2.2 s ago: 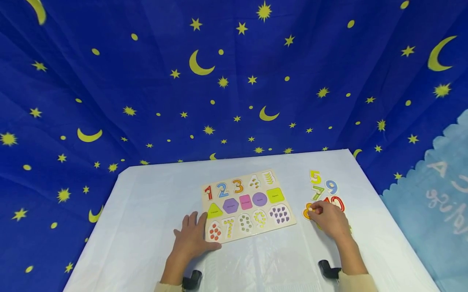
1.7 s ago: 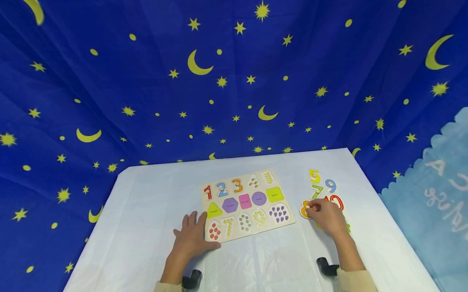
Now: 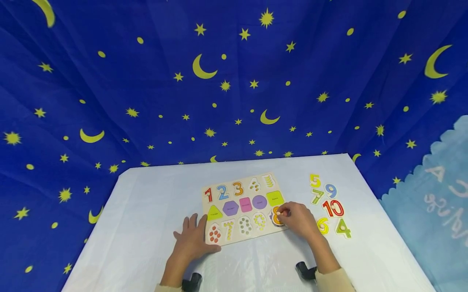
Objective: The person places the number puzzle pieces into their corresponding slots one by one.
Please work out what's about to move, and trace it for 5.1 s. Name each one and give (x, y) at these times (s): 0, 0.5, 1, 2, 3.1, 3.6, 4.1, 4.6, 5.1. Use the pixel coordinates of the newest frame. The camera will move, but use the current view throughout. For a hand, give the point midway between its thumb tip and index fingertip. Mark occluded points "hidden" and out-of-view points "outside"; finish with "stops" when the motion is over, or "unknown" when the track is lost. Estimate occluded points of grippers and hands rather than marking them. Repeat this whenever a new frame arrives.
orange number 8 puzzle piece: (277, 216) (269, 219) (262, 218) (245, 226) stops
right hand: (277, 216) (269, 219) (262, 217) (243, 226) (264, 219) (278, 219) (293, 219) (312, 223) (319, 228)

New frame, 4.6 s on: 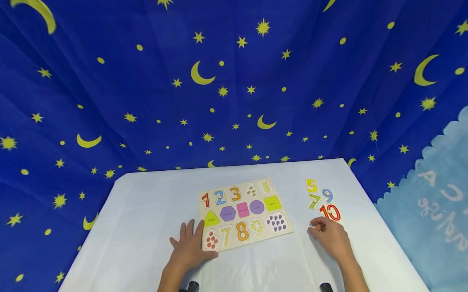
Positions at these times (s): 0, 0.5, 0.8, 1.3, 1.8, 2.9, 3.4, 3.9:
yellow number 6 puzzle piece: (319, 231) (319, 231) (320, 230) (318, 230) (314, 229) (292, 226) (282, 225) (274, 224)
right hand: (309, 227) (316, 232) (319, 234) (318, 233) (313, 231) (290, 228) (280, 228) (273, 228)

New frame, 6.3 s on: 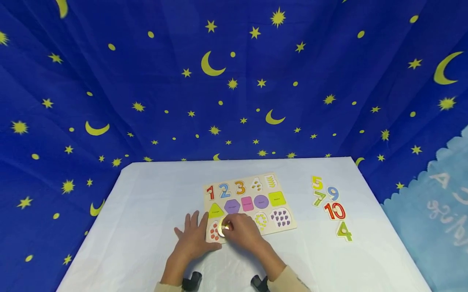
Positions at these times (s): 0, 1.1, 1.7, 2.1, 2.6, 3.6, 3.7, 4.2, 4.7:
yellow number 6 puzzle piece: (223, 226) (216, 232) stops
right hand: (223, 228) (213, 233) (224, 231) (241, 224) (257, 222) (305, 225) (309, 225) (334, 227) (343, 233)

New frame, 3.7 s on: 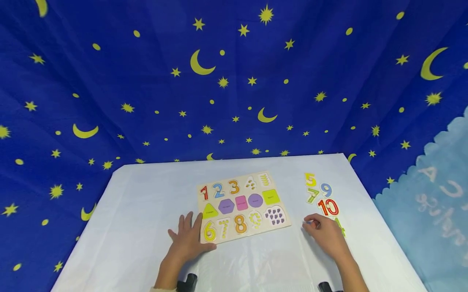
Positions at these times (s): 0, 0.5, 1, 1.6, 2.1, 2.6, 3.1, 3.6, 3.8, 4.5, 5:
green number 4 puzzle piece: (339, 227) (338, 227) (337, 227) (336, 225) (327, 217) (316, 213) (304, 208) (292, 202) (286, 200) (272, 192) (263, 188)
right hand: (303, 223) (327, 224) (337, 229) (336, 227) (329, 220) (316, 214) (304, 209) (291, 204) (285, 201) (271, 193) (262, 190)

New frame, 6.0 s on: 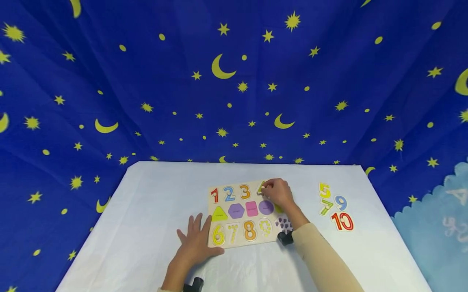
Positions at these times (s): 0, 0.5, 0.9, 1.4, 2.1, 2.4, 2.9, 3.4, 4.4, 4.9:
right hand: (262, 189) (259, 190) (260, 190) (267, 195) (290, 200) (300, 203) (318, 206) (327, 206) (325, 207) (321, 208)

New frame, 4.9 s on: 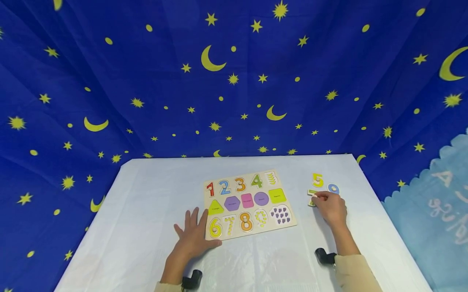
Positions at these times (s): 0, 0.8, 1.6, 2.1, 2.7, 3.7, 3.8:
green number 7 puzzle piece: (313, 197) (305, 198) (294, 198) (283, 201) (272, 201) (253, 205) (250, 206)
right hand: (314, 197) (306, 198) (294, 199) (282, 201) (271, 201) (252, 205) (249, 206)

